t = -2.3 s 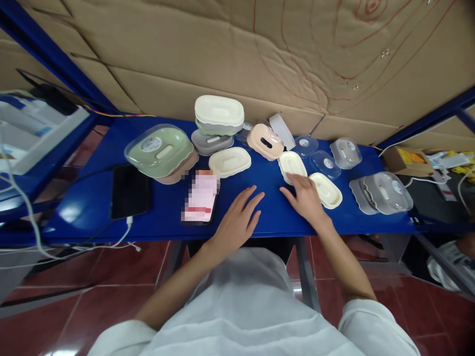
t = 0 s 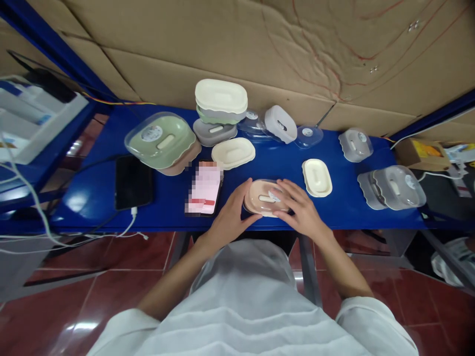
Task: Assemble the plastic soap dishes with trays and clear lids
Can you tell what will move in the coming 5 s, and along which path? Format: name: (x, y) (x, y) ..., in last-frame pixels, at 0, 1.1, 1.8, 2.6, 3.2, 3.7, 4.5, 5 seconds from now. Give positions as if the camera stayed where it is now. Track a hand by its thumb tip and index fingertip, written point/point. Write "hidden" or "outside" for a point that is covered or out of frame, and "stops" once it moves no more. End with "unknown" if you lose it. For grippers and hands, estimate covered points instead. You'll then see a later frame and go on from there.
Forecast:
peach slotted tray: (265, 198) (267, 200) (360, 130) (368, 137) stops
cream soap dish base: (317, 178) (317, 178) (317, 178) (317, 178) (316, 176) (284, 172) stops
cream soap dish base: (233, 152) (233, 152) (233, 152) (260, 170) (258, 190) (259, 191) (257, 196) (257, 191)
small gray slotted tray: (281, 124) (281, 124) (281, 124) (281, 124) (281, 124) (281, 122) (325, 159) (328, 163)
clear lid with sticker: (267, 197) (269, 198) (362, 128) (371, 134) stops
left hand: (261, 215)/(252, 180) (259, 215)/(257, 191) (255, 194)/(256, 171) (263, 204)/(271, 187) (251, 207)/(262, 201) (250, 207)/(260, 203) (251, 211)/(259, 208) (254, 208)/(256, 204)
right hand: (274, 212)/(271, 190) (272, 220)/(262, 202) (347, 140)/(371, 125) (388, 196)/(441, 196) (315, 172)/(326, 156) (284, 140)/(285, 128) (319, 176)/(318, 167) (280, 153)/(285, 129)

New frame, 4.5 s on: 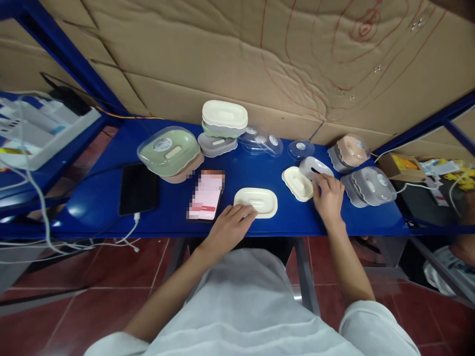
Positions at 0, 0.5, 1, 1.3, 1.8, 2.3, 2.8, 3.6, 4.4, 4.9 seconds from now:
cream soap dish base: (255, 203) (256, 198) (257, 201) (258, 202) (260, 204) (261, 211) (260, 212) hidden hidden hidden
small gray slotted tray: (316, 169) (319, 172) (319, 172) (319, 172) (314, 179) (261, 202) (260, 202) (261, 203) (259, 201) (273, 213)
clear lid with sticker: (271, 145) (272, 144) (270, 176) (294, 167) (278, 159) (278, 159) (278, 159) (266, 186) (261, 199) (275, 211)
left hand: (250, 217)/(257, 214) (252, 214)/(254, 210) (250, 216)/(254, 212) (252, 216)/(255, 212) (253, 219)/(255, 214) (253, 220)/(260, 210) (252, 221)/(260, 213) (254, 218)/(247, 190) (255, 217)/(248, 195) (262, 227)/(264, 202)
right hand: (312, 184)/(311, 176) (276, 164)/(280, 143) (275, 194)/(274, 172) (292, 182)/(293, 167) (312, 193)/(310, 185) (267, 222)/(256, 211) (267, 225)/(255, 215) (276, 201)/(275, 183) (272, 216)/(262, 202) (284, 231)/(286, 213)

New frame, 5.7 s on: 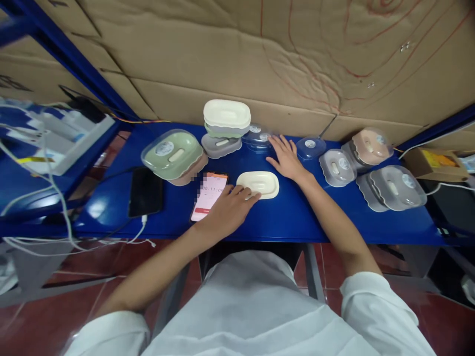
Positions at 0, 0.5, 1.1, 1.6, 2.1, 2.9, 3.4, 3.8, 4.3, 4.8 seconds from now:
cream soap dish base: (258, 184) (254, 170) (257, 175) (258, 177) (250, 156) stops
cream soap dish base: (227, 113) (227, 113) (231, 115) (286, 164) (297, 173) (275, 207) hidden hidden hidden hidden
large gray slotted tray: (226, 129) (226, 129) (226, 129) (226, 129) (244, 127) (274, 207) (268, 191) (262, 180) stops
clear lid with sticker: (260, 141) (270, 144) (282, 149) (282, 149) (282, 149) (282, 149) (281, 150) (288, 154) (263, 179) (262, 179)
left hand: (247, 203)/(259, 196) (245, 185)/(249, 183) (243, 188)/(248, 190) (244, 177)/(246, 173) (241, 137)/(247, 135) (275, 229)/(280, 219) (254, 207)/(270, 203) (253, 196)/(259, 191) (251, 195)/(259, 172) (250, 193)/(257, 178)
right hand: (270, 157)/(270, 138) (276, 157)/(282, 138) (251, 135)/(250, 130) (299, 191)/(296, 178) (297, 193)/(293, 182) (287, 227)/(280, 215) (282, 163)/(291, 145) (292, 162)/(293, 153) (273, 198)/(266, 181) (271, 197)/(257, 184)

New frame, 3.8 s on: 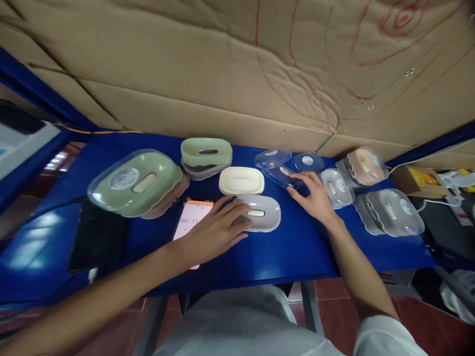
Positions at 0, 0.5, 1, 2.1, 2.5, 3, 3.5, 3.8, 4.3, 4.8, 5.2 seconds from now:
cream soap dish base: (241, 181) (241, 181) (241, 181) (241, 181) (241, 181) (242, 178) (242, 181) (245, 186) (248, 195) (247, 192) hidden
small gray slotted tray: (336, 188) (336, 188) (336, 188) (336, 188) (328, 181) (325, 168) stops
large gray slotted tray: (257, 213) (253, 210) (253, 209) (347, 183) (344, 177) (341, 162) stops
green slotted tray: (206, 152) (206, 152) (206, 152) (206, 152) (206, 152) (206, 152) (206, 152) (206, 152) (248, 173) (245, 190) (249, 195)
clear lid with sticker: (307, 164) (307, 164) (307, 164) (307, 164) (305, 164) (286, 192) (291, 185) (300, 182) (300, 182) (291, 181) (250, 192)
clear lid with sticker: (284, 175) (257, 208) (256, 207) (349, 180) (346, 175) (342, 160) stops
left hand: (245, 230)/(253, 223) (243, 227)/(253, 203) (242, 225)/(250, 209) (244, 211)/(248, 195) (301, 191)/(305, 173) (251, 208)/(255, 195) (236, 202)/(240, 193) (235, 204)/(242, 200) (230, 200)/(241, 195) (234, 206)/(237, 203) (241, 207)/(245, 183)
right hand: (290, 187)/(290, 176) (269, 232)/(260, 212) (266, 227)/(251, 216) (332, 196)/(351, 178) (330, 189)/(347, 173) (331, 171)/(346, 157) (287, 197)/(287, 176) (249, 169)/(240, 155) (257, 188)/(252, 182) (286, 197)/(285, 171) (255, 212)/(250, 184)

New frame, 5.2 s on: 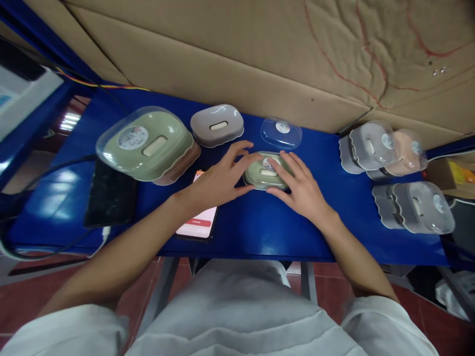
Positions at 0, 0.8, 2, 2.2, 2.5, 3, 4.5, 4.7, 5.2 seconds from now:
green slotted tray: (266, 172) (278, 173) (334, 153) stops
gray slotted tray: (217, 126) (217, 126) (267, 176) (268, 177) (257, 156) (242, 148) (267, 166) (265, 167) (262, 170)
cream soap dish base: hidden hidden (265, 177) (269, 190) (260, 186) (288, 190) (266, 171) (265, 170) hidden
clear lid with sticker: (268, 168) (280, 170) (337, 150) stops
clear lid with sticker: (281, 133) (281, 133) (292, 149) (295, 150) (295, 150) (295, 150) (295, 150) (295, 150) (281, 155)
left hand: (254, 184)/(262, 159) (254, 183)/(260, 161) (257, 189)/(261, 187) (260, 192)/(264, 189) (252, 172)/(257, 167) (238, 163)/(245, 159) (252, 181)/(260, 179) (250, 180)/(258, 179) (253, 181)/(258, 150)
right hand: (268, 191)/(266, 161) (281, 192)/(278, 164) (297, 164)/(296, 155) (281, 186)/(274, 165) (266, 200)/(259, 177) (295, 185)/(289, 174) (272, 190)/(266, 172) (273, 188)/(267, 167) (287, 171)/(286, 151)

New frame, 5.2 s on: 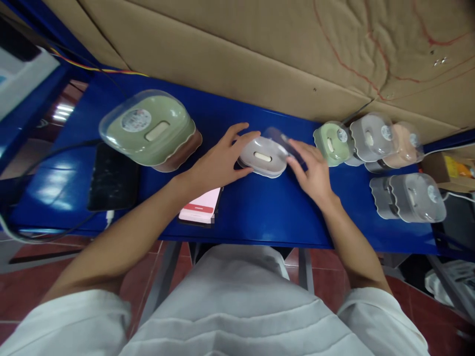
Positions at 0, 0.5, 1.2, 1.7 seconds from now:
clear lid with sticker: (281, 143) (260, 149) (264, 149) (269, 147)
left hand: (253, 169)/(259, 138) (251, 167)/(255, 142) (256, 165)/(257, 140) (252, 159)/(261, 137)
right hand: (288, 159)/(286, 140) (270, 171)/(258, 153) (272, 173)/(268, 149) (272, 170)/(275, 142)

